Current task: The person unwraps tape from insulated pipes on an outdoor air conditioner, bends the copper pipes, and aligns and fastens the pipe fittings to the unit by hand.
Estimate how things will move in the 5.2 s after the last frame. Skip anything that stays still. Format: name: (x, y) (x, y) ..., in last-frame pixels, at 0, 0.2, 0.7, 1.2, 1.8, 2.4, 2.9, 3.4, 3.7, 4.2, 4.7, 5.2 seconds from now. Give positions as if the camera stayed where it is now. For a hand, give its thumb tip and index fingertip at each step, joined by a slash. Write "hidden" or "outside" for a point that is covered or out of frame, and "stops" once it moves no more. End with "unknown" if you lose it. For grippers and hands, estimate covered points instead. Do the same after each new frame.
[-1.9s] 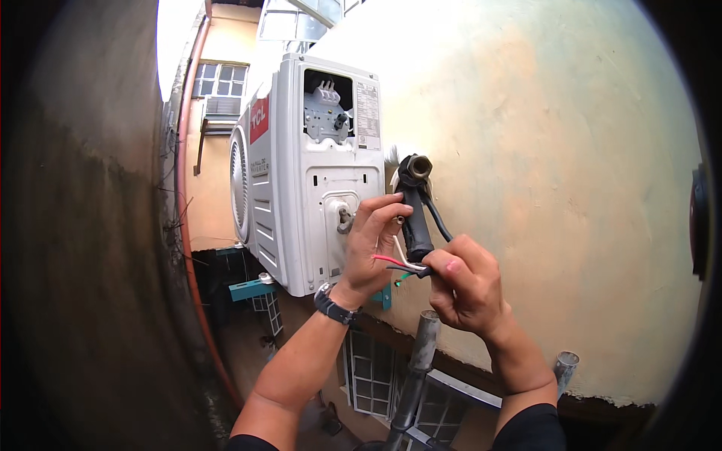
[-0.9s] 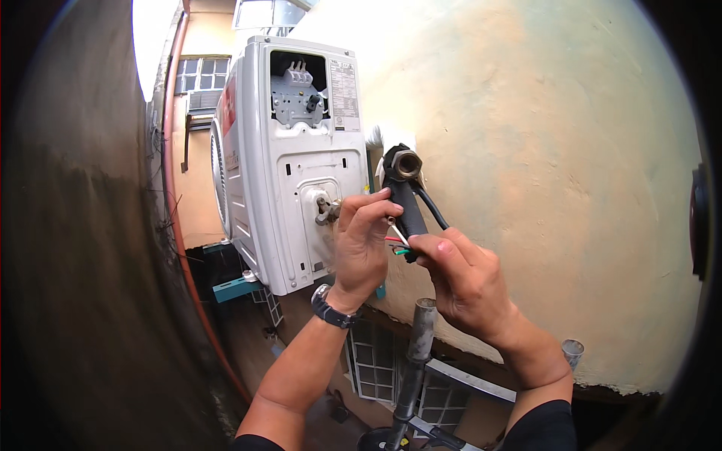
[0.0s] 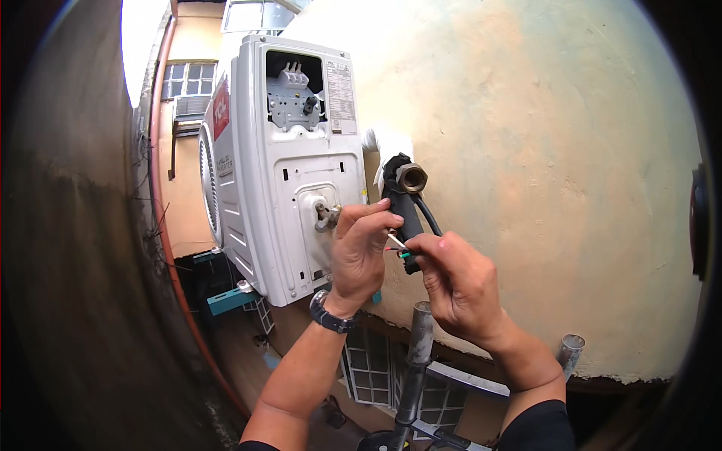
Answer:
insulated copper pipe bundle wrapped in white tape: (402, 200) (399, 200) (401, 203) (406, 203) (408, 193) (407, 190) (409, 185) (401, 194) (403, 195) (404, 199) (398, 198) (405, 203)
black electrical cable with colored wire ends: (432, 225) (432, 224) (436, 226) (445, 234) (439, 240) (438, 216) (441, 245) (434, 234) (435, 227) (438, 234) (415, 297) (443, 267)
left hand: (392, 229)/(397, 219) (387, 227)/(396, 221) (389, 228)/(397, 222) (394, 231)/(405, 224) (398, 223)/(408, 215) (399, 223)/(412, 215) (400, 224)/(415, 212) (390, 224)/(403, 217) (393, 227)/(403, 218) (403, 238)/(405, 222) (402, 239)/(399, 220) (399, 239)/(404, 225)
right hand: (419, 261)/(412, 244) (419, 258)/(413, 244) (422, 258)/(419, 247) (415, 260)/(417, 252) (449, 245)/(438, 245) (434, 244)/(430, 231) (421, 239)/(416, 230) (417, 265)/(418, 251) (423, 257)/(423, 246) (419, 264)/(417, 252) (394, 299)/(387, 290) (420, 257)/(420, 247)

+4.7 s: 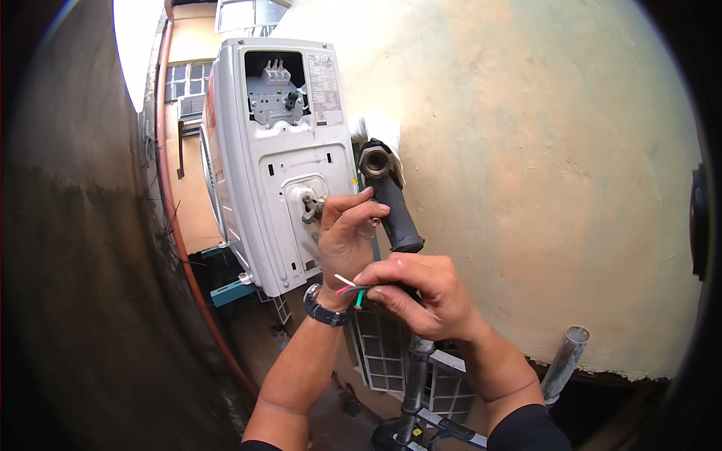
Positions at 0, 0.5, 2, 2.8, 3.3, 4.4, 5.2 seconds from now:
insulated copper pipe bundle wrapped in white tape: (384, 186) (392, 192) (385, 185) (387, 190) (381, 187) (356, 213) (376, 189)
black electrical cable with colored wire ends: (395, 289) (426, 258) (408, 282) (418, 297) (428, 257) (401, 266) (416, 269)
left hand: (390, 227)/(385, 208) (387, 228)/(390, 214) (386, 234)/(382, 216) (392, 240)/(390, 223) (364, 246)/(377, 224) (372, 265)/(366, 271) (372, 256)/(371, 235)
right hand: (373, 290)/(365, 281) (403, 247)/(402, 237) (386, 272)/(381, 256) (388, 283)/(380, 271) (397, 299)/(395, 279) (417, 328)/(404, 321) (389, 330)/(384, 321)

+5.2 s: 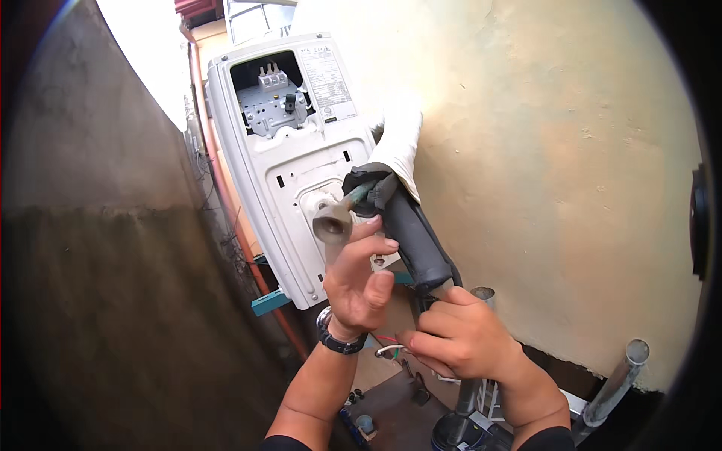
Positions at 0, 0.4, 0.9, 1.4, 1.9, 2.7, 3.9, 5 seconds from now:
insulated copper pipe bundle wrapped in white tape: (389, 189) (377, 184) (368, 173) (367, 171) (342, 154) (361, 112) (348, 168) (346, 170)
black electrical cable with colored wire ends: (455, 276) (455, 265) (452, 246) (447, 243) (416, 245) (400, 268) stops
left hand: (390, 271)/(389, 246) (365, 266)/(372, 224) (353, 242)/(362, 237) (347, 230)/(357, 249) (325, 193)/(323, 173) (366, 122)/(343, 101) (389, 147)/(331, 156) (376, 151)/(327, 170)
right hand: (417, 350)/(409, 341) (401, 347)/(394, 340) (396, 350)/(398, 347) (394, 351)/(396, 347) (359, 338)/(349, 327) (369, 108)/(394, 89) (409, 92)/(383, 86) (380, 83)/(355, 88)

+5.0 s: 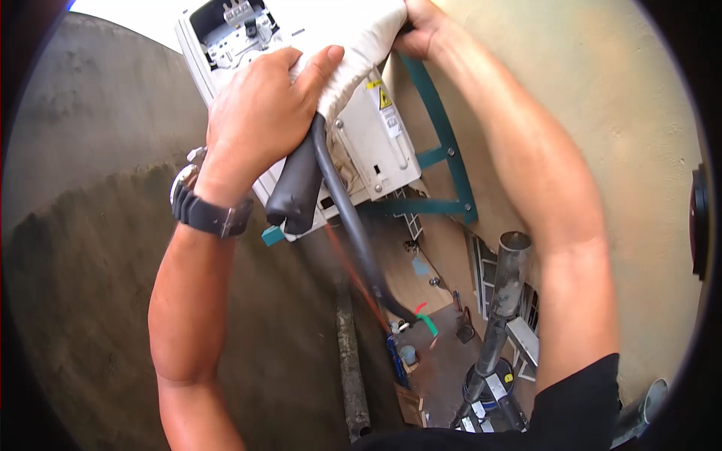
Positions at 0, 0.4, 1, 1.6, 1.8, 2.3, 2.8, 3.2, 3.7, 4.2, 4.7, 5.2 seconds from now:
insulated copper pipe bundle wrapped in white tape: (342, 85) (363, 73) (365, 65) (393, 81) (387, 82) (354, 90) (354, 92) (349, 87) (351, 97) (343, 91) (338, 88) (335, 89)
black electrical cable with colored wire ends: (352, 223) (352, 223) (352, 223) (352, 223) (352, 223) (352, 223) (400, 210) (419, 230) (400, 164) (379, 175) (362, 145) (360, 134)
left hand: (345, 55)/(303, 87) (371, 74)/(323, 89) (392, 84)/(326, 71) (412, 97)/(357, 74) (412, 100)/(350, 65) (361, 143)/(309, 105) (358, 123)/(309, 108) (323, 128)/(311, 89) (317, 130)/(310, 91) (343, 126)/(324, 88) (330, 119)/(314, 66) (312, 67)/(330, 74)
right hand: outside outside/(372, 3) (377, 3)/(355, 12) (382, 12)/(377, 21) (380, 16)/(375, 25) (386, 14)/(360, 26) (362, 177)/(348, 185) (400, 170)/(355, 147) (391, 170)/(389, 162) (379, 177)/(379, 187) (368, 155)/(382, 164) (362, 146)/(374, 140)

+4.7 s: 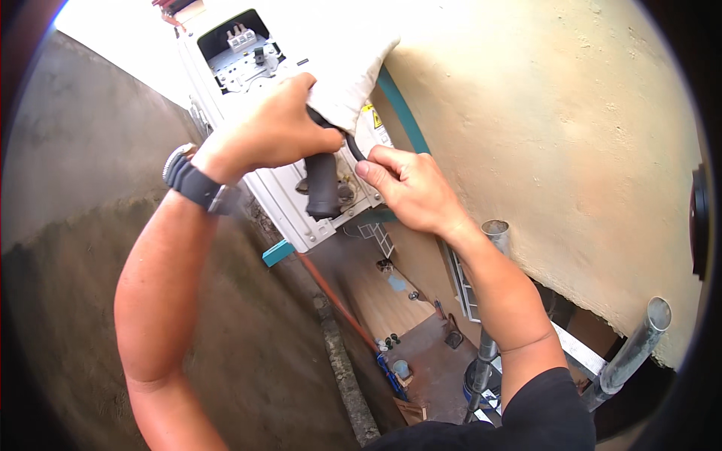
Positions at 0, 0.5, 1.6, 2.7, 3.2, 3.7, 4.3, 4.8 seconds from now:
insulated copper pipe bundle wrapped in white tape: (336, 110) (336, 112) (352, 122) (332, 122) (317, 113) (358, 78) (377, 80) (392, 73)
black electrical cable with colored wire ends: (361, 158) (352, 151) (375, 205) stops
left hand: (335, 137)/(310, 92) (321, 92)/(327, 99) (337, 109)/(329, 106) (308, 107)/(329, 99) (324, 103)/(334, 100) (364, 77)/(372, 66) (387, 91)/(387, 76) (379, 58)/(388, 43)
right hand: (364, 167)/(374, 174) (352, 162)/(360, 156) (390, 70)/(342, 76) (370, 125)/(359, 110) (298, 118)/(271, 99) (293, 76)/(307, 61) (346, 83)/(355, 68) (367, 83)/(373, 69)

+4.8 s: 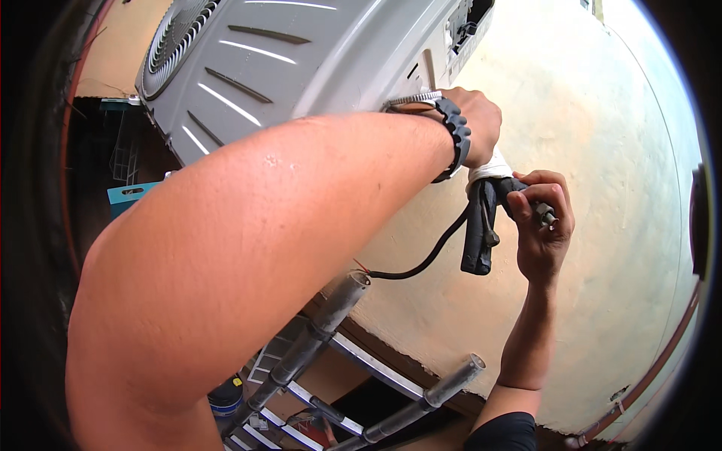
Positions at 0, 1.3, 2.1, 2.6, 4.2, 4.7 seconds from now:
insulated copper pipe bundle wrapped in white tape: (489, 180) (496, 182) (474, 130) (449, 113) (450, 85) (491, 84)
left hand: (469, 144)/(473, 138) (482, 180)/(468, 176) (456, 114)/(453, 124) (457, 104)/(455, 89) (631, 130)/(604, 59) (508, 133)/(486, 69)
right hand: (510, 196)/(519, 196) (505, 195)/(518, 193) (484, 157)/(477, 163) (477, 135)/(465, 106) (493, 114)/(460, 80) (507, 104)/(474, 71)

